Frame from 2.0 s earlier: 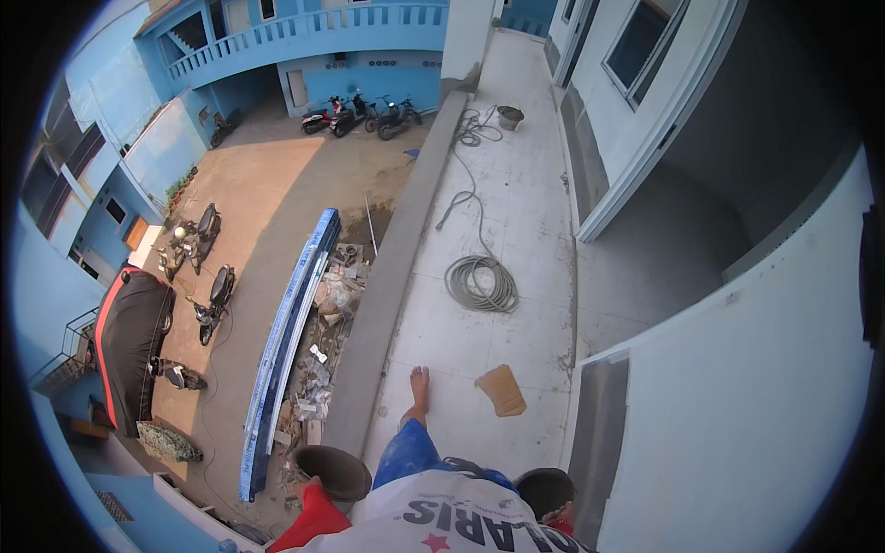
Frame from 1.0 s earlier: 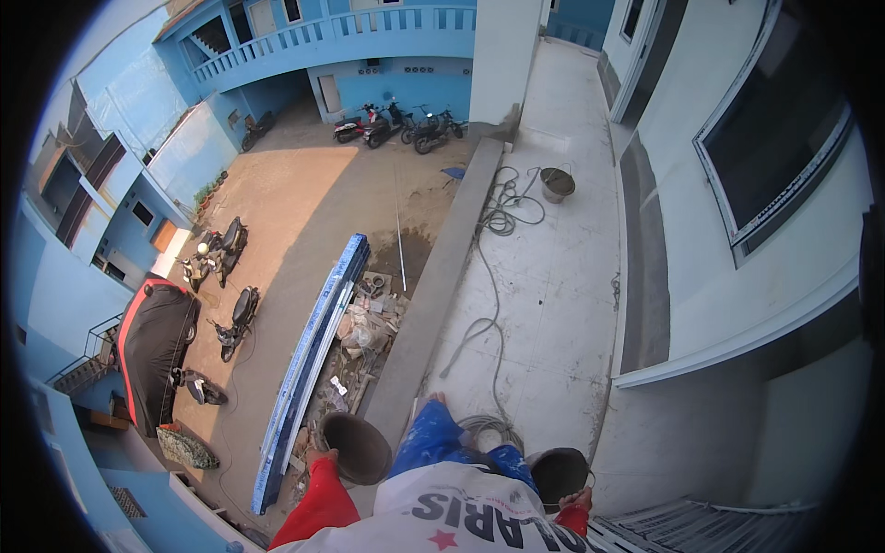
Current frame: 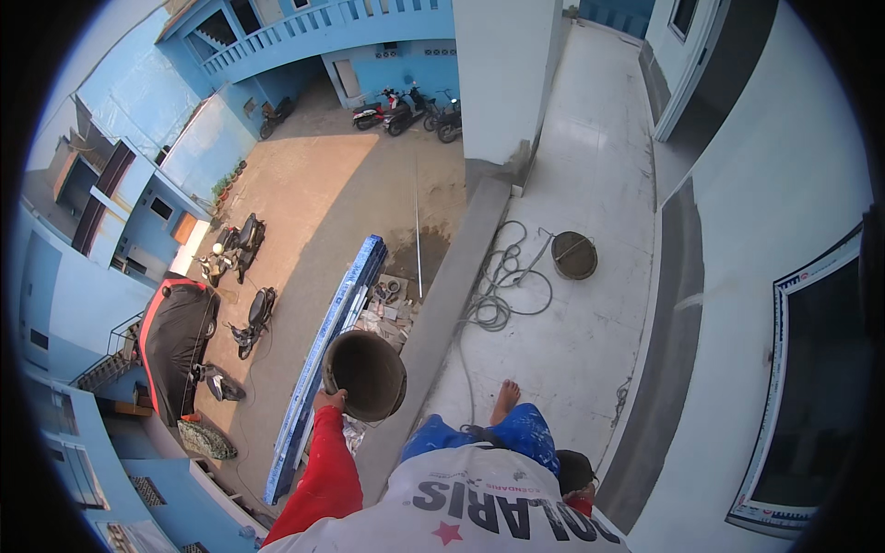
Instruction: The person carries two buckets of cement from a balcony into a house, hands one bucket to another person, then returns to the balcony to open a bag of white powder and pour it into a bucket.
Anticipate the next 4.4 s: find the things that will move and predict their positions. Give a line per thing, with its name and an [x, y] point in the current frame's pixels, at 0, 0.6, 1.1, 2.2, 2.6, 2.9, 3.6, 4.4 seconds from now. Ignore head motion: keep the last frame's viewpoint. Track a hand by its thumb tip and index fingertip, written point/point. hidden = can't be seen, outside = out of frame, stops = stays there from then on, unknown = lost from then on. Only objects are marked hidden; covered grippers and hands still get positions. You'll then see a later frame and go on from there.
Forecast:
empty cement-stained bucket: [365, 375] [399, 404] [394, 369] [418, 309] [441, 282] [440, 285] stops
bucket with lumpy cement residue: [574, 473] [619, 336] [604, 262] [500, 216] [483, 217] stops
left hand: [344, 392]/[331, 396] [393, 422]/[381, 433] [400, 399]/[394, 411] [422, 349]/[401, 357] [439, 312]/[425, 310] [430, 309]/[420, 307] [431, 313]/[413, 317] [442, 359]/[426, 355]
right hand: [597, 475]/[587, 483] [660, 324]/[655, 337] [646, 235]/[644, 245] [517, 205]/[523, 208] [495, 209]/[503, 210] [494, 213]/[500, 213] [491, 231]/[497, 230] [544, 288]/[551, 291]

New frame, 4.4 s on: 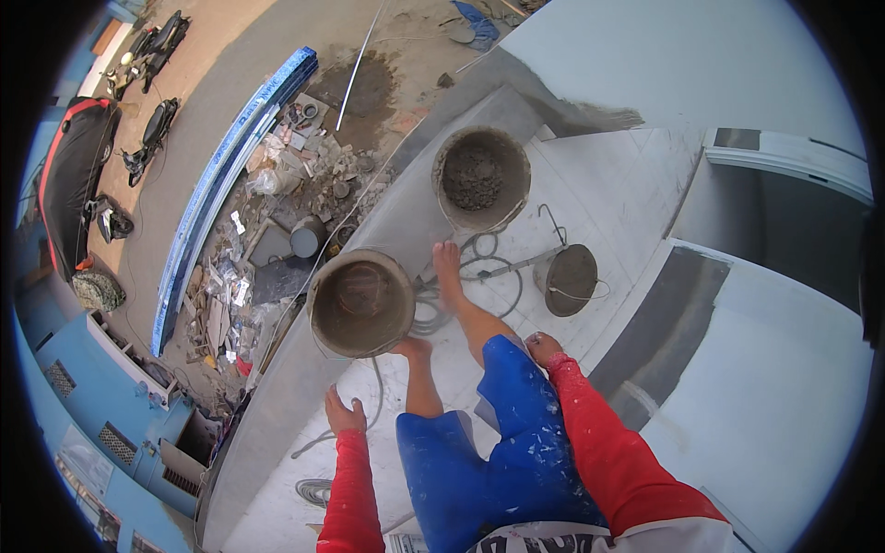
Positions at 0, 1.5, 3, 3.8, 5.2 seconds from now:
empty cement-stained bucket: [361, 303] [361, 303] [366, 303] [390, 317] [414, 281]
grey rope with metal hooks: [481, 276] [573, 321] [480, 300] [488, 350] [574, 387]
left hand: [353, 402]/[331, 387] [428, 345]/[418, 336] [362, 355]/[349, 352] [367, 362]/[351, 355] [609, 396]/[611, 387]
right hand: [522, 343]/[527, 343] [609, 286]/[605, 273] [497, 244]/[477, 249] [500, 264]/[484, 268] [535, 271]/[535, 277]

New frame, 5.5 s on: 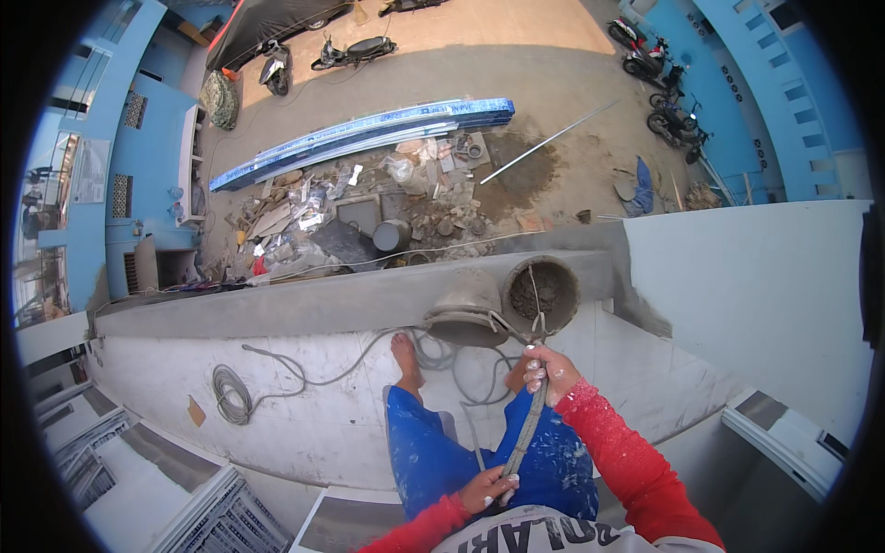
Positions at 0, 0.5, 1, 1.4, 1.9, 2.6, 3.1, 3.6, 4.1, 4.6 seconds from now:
empty cement-stained bucket: [465, 307] [456, 303] [412, 255] [393, 168] [399, 149] [397, 171] [402, 185] [406, 206] [400, 210] [400, 210]
bucket with lumpy cement residue: [541, 296] [538, 294] [517, 269] [466, 206] [439, 172] [424, 182] [420, 191] [421, 207] [434, 202] [434, 202]
grey rope with metal hooks: [528, 426] [574, 407] [590, 366] [539, 285] [501, 187] [496, 190] [483, 287] [480, 292] [482, 302] [482, 304]
left hand: [516, 480]/[517, 485] [556, 458]/[550, 466] [541, 433]/[540, 442] [523, 371]/[533, 376] [503, 190]/[504, 209] [485, 218]/[494, 234] [474, 289]/[484, 304] [474, 293]/[478, 303] [479, 300]/[484, 307] [479, 301]/[483, 308]
right hand: [532, 350]/[539, 356] [573, 331]/[570, 340] [583, 263]/[577, 278] [526, 198]/[520, 208] [486, 157]/[481, 165] [482, 146]/[478, 153] [478, 254]/[474, 259] [473, 266]/[471, 272] [472, 292]/[475, 295] [473, 294]/[476, 302]

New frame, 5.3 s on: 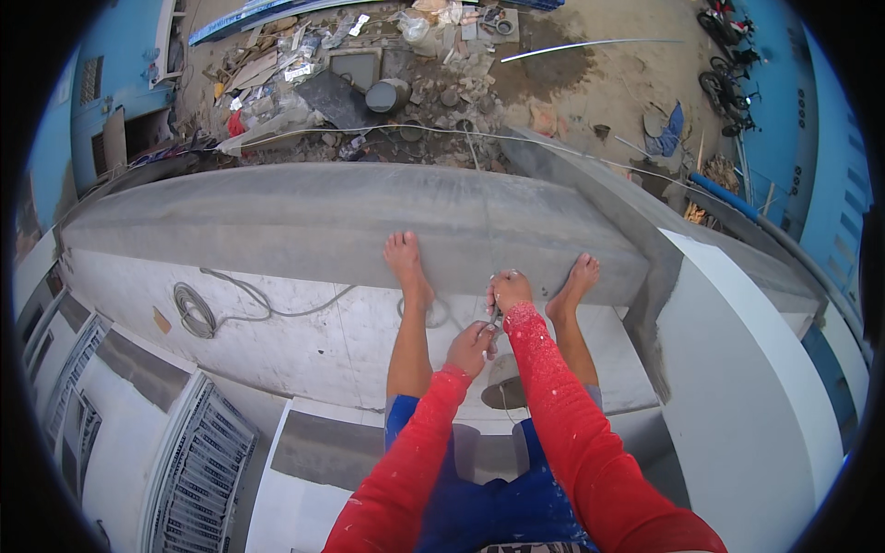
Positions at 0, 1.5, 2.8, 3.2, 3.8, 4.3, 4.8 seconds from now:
grey rope with metal hooks: [495, 315] [542, 288] [523, 283] [520, 279] [522, 270] [525, 273] [535, 297]
left hand: [492, 329]/[494, 327] [529, 321]/[526, 308] [522, 315]/[523, 304] stops
right hand: [499, 276]/[492, 282] [554, 242]/[559, 238] [531, 247]/[537, 245] [540, 244]/[545, 240] [556, 228]/[557, 225] [531, 218]/[535, 223] [537, 258]/[540, 266]

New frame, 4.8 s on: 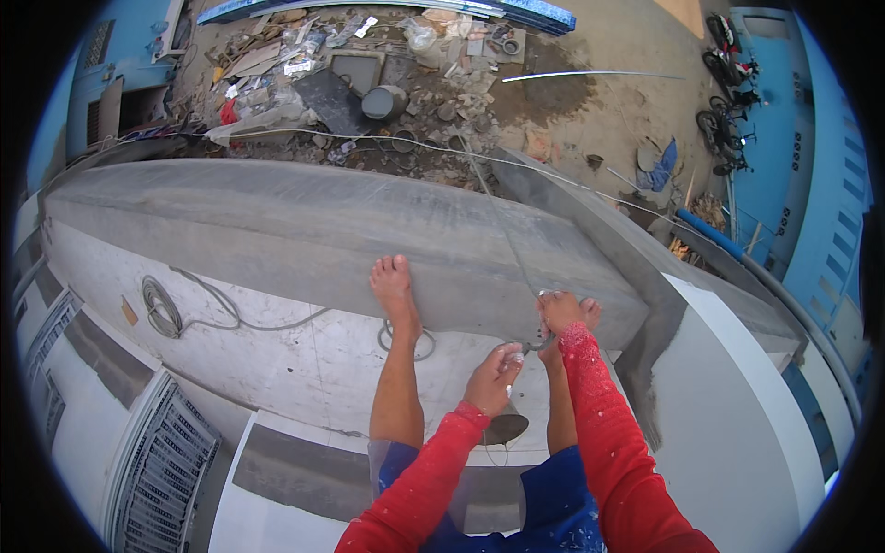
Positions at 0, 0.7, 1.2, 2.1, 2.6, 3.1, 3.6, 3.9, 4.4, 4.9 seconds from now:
grey rope with metal hooks: [534, 343] [537, 344] [531, 374] [492, 403] [517, 414] [493, 402] [520, 412] [551, 419] [535, 467] [528, 482]
left hand: [519, 363]/[519, 348] [518, 364]/[518, 349] [513, 357]/[513, 346] [497, 463]/[498, 467] [487, 316]/[490, 334] [491, 427]/[491, 431] [469, 458]/[475, 484] [532, 363]/[525, 384] [511, 371]/[518, 384] outside
right hand: [537, 298]/[539, 307] [541, 290]/[535, 303] [543, 322]/[539, 337] [507, 305]/[482, 324] [515, 457]/[511, 465] [524, 370]/[506, 372] [579, 298]/[567, 302] [599, 333]/[590, 339] [582, 488]/[558, 492] [579, 329]/[565, 333]

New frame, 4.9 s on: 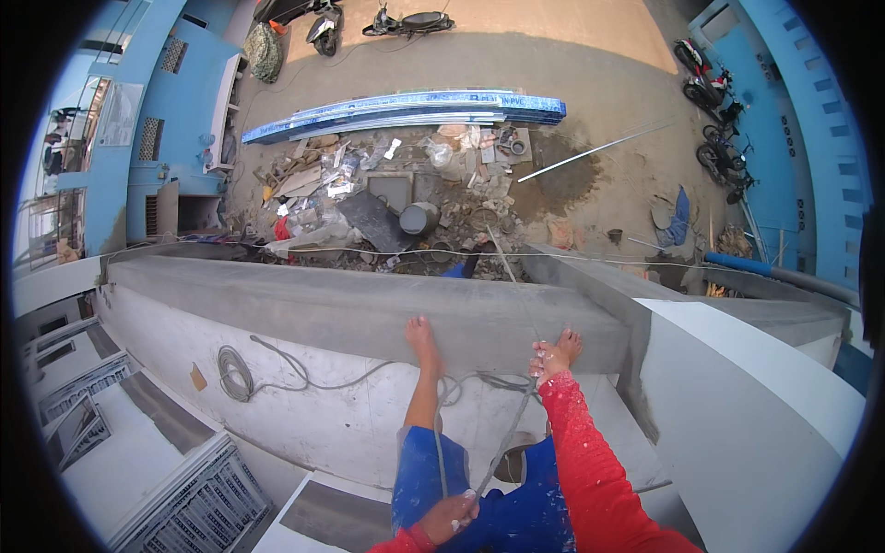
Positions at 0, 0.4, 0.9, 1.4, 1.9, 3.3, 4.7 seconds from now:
grey rope with metal hooks: [506, 440] [524, 431] [494, 448] [457, 402] [476, 433] outside outside
bucket full of wet cement: hidden [458, 258] [473, 251] [467, 257] [441, 227] outside outside
left hand: [472, 499]/[477, 513] [482, 352]/[509, 362] [448, 386]/[452, 390] [448, 434]/[451, 437] [420, 456]/[440, 478] unknown
right hand: [540, 338]/[530, 342] [536, 471]/[535, 470] [557, 459]/[546, 460] [479, 354]/[483, 363] [511, 337]/[502, 347] [645, 549]/[647, 540] [535, 545]/[534, 545]

